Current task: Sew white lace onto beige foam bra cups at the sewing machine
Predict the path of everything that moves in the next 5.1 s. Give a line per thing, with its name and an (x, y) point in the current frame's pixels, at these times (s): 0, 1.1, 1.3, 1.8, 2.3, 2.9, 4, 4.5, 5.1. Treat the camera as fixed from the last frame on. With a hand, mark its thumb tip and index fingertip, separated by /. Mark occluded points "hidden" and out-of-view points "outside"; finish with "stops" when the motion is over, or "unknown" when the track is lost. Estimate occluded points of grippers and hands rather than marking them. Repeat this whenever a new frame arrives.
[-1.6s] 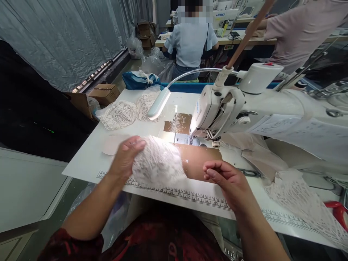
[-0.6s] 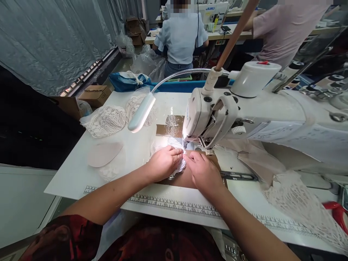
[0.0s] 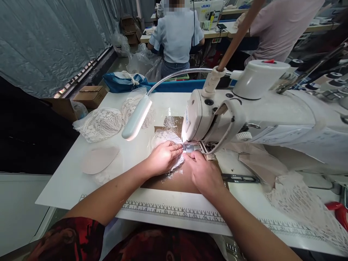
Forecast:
beige foam bra cup with white lace: (166, 149) (173, 184) (172, 184) (174, 186) (174, 183) (174, 181) (165, 164) (166, 163) (162, 159)
left hand: (181, 157)/(186, 152) (177, 175)/(182, 169) (176, 163)/(181, 158) (178, 162)/(179, 160) (174, 156)/(170, 155) (179, 167)/(183, 157) (178, 164)/(174, 166) (173, 167)/(177, 167) (173, 173)/(183, 171)
right hand: (194, 163)/(183, 153) (194, 167)/(184, 161) (193, 167)/(184, 164) (194, 167)/(184, 164) (193, 166)/(184, 164) (196, 164)/(187, 159) (198, 166)/(188, 162) (193, 176)/(185, 175) (194, 176)/(185, 175)

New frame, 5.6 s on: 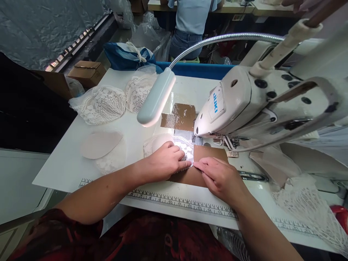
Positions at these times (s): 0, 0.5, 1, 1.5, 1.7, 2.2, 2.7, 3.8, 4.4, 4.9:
beige foam bra cup with white lace: (169, 149) (170, 151) (171, 146) (171, 137) (170, 134) (173, 130) (173, 156) (174, 151) (174, 149) (174, 144)
left hand: (181, 165)/(191, 163) (182, 159)/(191, 152) (180, 155)/(191, 146) (182, 151)/(192, 149) (181, 148)/(192, 145) (181, 142)/(192, 138) (184, 149)/(179, 148) (183, 148)/(186, 145) (187, 161)/(192, 150) (188, 154)/(193, 146)
right hand: (204, 168)/(192, 165) (203, 168)/(193, 168) (203, 164)/(193, 161) (202, 158)/(192, 150) (202, 156)/(192, 147) (202, 155)/(191, 146) (205, 155)/(193, 147) (195, 167)/(187, 164) (199, 158)/(192, 151) (201, 156)/(193, 146)

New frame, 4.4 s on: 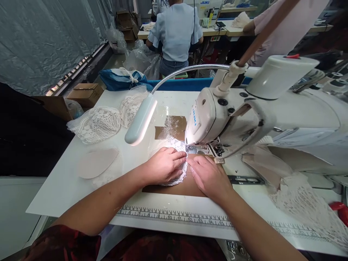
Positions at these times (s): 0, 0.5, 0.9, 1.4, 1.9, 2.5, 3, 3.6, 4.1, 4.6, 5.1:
beige foam bra cup with white lace: (169, 160) (169, 155) (170, 151) (170, 151) (169, 151) (169, 150) (169, 147) stops
left hand: (182, 171)/(186, 160) (183, 164)/(187, 155) (181, 160)/(187, 154) (182, 161)/(186, 156) (181, 161)/(185, 157) (180, 161)/(186, 157) (180, 158)/(186, 151) (181, 164)/(186, 157) (182, 164)/(188, 156) (182, 162)/(186, 155) (181, 159)/(184, 155)
right hand: (194, 167)/(187, 160) (195, 165)/(187, 156) (195, 164)/(188, 159) (196, 163)/(187, 156) (201, 162)/(191, 156) (199, 164)/(188, 157) (197, 163)/(187, 155) stops

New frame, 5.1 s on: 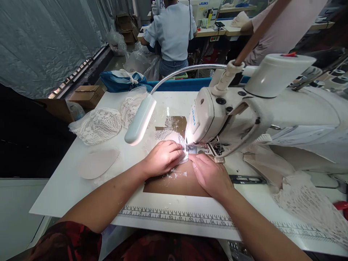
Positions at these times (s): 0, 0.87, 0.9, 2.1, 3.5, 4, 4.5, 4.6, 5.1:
beige foam bra cup with white lace: (170, 146) (169, 139) (169, 139) (152, 134) stops
beige foam bra cup with white lace: (99, 167) (99, 167) (99, 167) (106, 184) (173, 177) (170, 171) (169, 168) (169, 168) (168, 163)
left hand: (182, 159)/(185, 155) (181, 156)/(184, 151) (180, 156)/(183, 150) (99, 177)/(96, 177) (185, 172)/(187, 155) (181, 164)/(186, 150) (186, 176)/(187, 162) (185, 176)/(187, 162) (180, 164)/(185, 155)

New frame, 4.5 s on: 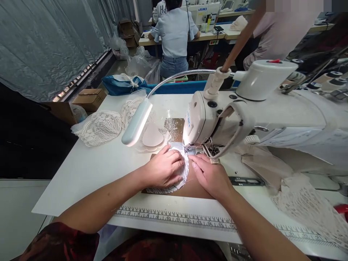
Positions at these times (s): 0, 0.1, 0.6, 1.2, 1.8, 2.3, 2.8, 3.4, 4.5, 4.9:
beige foam bra cup with white lace: (167, 169) (168, 169) (166, 164) (167, 163) (167, 159) (168, 155) (168, 151) stops
left hand: (183, 178)/(185, 164) (183, 177)/(185, 164) (178, 165)/(183, 156) (181, 170)/(188, 160) (181, 162)/(187, 156) (180, 160)/(186, 153) (180, 163)/(185, 154) (181, 164)/(186, 158) (179, 162)/(174, 165) (179, 170)/(177, 166)
right hand: (196, 163)/(188, 157) (195, 165)/(186, 160) (196, 165)/(185, 159) (192, 163)/(185, 158) (193, 163)/(186, 158) (193, 163)/(185, 157) (195, 166)/(184, 159) (197, 166)/(186, 158) (197, 172)/(186, 168) (193, 176)/(183, 170)

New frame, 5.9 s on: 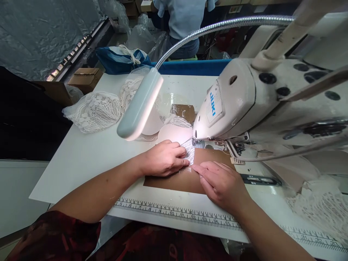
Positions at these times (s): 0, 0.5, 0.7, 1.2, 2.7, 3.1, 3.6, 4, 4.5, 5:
beige foam bra cup with white lace: (176, 140) (176, 141) (176, 140) (175, 139) (175, 151) (176, 154) (177, 153) (175, 148) (176, 153) (180, 155)
left hand: (185, 167)/(189, 164) (188, 159)/(193, 151) (188, 160)/(194, 150) (186, 157)/(193, 148) unknown
right hand: (204, 173)/(193, 168) (203, 171)/(192, 167) (203, 171)/(192, 166) (204, 167)/(193, 163) (205, 162)/(193, 152) (206, 163)/(194, 157) (205, 162)/(194, 151) (203, 160)/(194, 151) (199, 155)/(199, 162) (197, 161)/(192, 161)

